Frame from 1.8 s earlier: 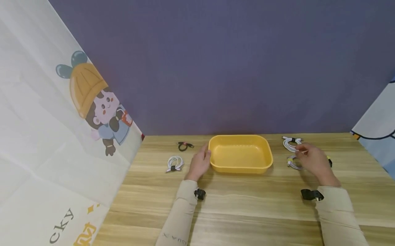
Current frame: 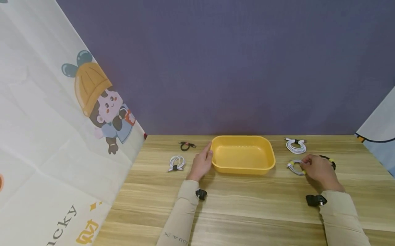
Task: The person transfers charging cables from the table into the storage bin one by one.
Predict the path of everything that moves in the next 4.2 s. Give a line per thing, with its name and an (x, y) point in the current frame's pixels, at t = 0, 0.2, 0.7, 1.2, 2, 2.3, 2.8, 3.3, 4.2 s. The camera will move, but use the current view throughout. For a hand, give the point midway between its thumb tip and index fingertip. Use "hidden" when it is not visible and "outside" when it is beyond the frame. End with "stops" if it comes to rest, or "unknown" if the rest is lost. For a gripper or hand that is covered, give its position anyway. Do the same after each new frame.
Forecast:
light gray coiled cable with yellow ties: (297, 167) (297, 167) (295, 166) (294, 164) (291, 160) (291, 160) (289, 157) (285, 156) (284, 154)
right hand: (305, 165) (305, 165) (304, 165) (303, 163) (302, 159) (302, 158) (299, 156) (295, 154) (294, 153)

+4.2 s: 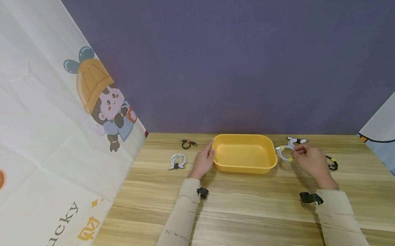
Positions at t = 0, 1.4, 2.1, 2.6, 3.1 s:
light gray coiled cable with yellow ties: (286, 153) (276, 154) (272, 155) (269, 155) (266, 156)
right hand: (296, 152) (287, 152) (281, 153) (279, 153) (277, 153)

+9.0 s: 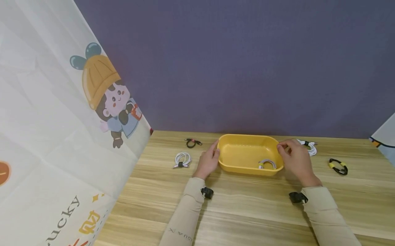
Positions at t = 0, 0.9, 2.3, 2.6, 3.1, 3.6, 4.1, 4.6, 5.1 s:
white coiled cable with black strap: (308, 147) (304, 153) (303, 158) (302, 158) (301, 160) (300, 160) (299, 159) stops
right hand: (282, 147) (300, 155) (305, 162) (305, 164) (305, 166) (304, 167) (305, 165) (303, 164) (303, 161)

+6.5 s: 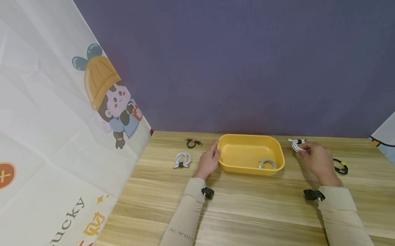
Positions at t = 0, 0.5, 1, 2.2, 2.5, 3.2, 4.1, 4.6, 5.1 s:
white coiled cable with black strap: (299, 145) (298, 144) (296, 143) (291, 142) (290, 142) (286, 142) (279, 142) (275, 143) (272, 144)
right hand: (302, 150) (301, 149) (300, 149) (296, 148) (295, 148) (292, 147) (285, 149) (281, 150) (278, 151)

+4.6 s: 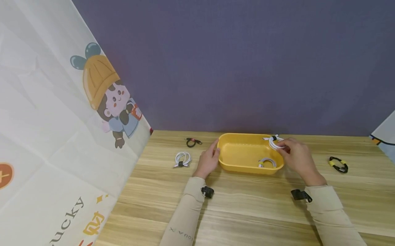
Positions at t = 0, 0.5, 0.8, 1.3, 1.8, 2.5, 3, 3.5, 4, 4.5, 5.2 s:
white coiled cable with black strap: (275, 142) (272, 143) (270, 143) (268, 144) (267, 145) (266, 147) (264, 149) (263, 150) (260, 149) (258, 150) (257, 150)
right hand: (281, 149) (278, 150) (276, 151) (274, 152) (272, 153) (271, 154) (270, 154) (267, 154) (264, 153) (260, 153) (260, 155)

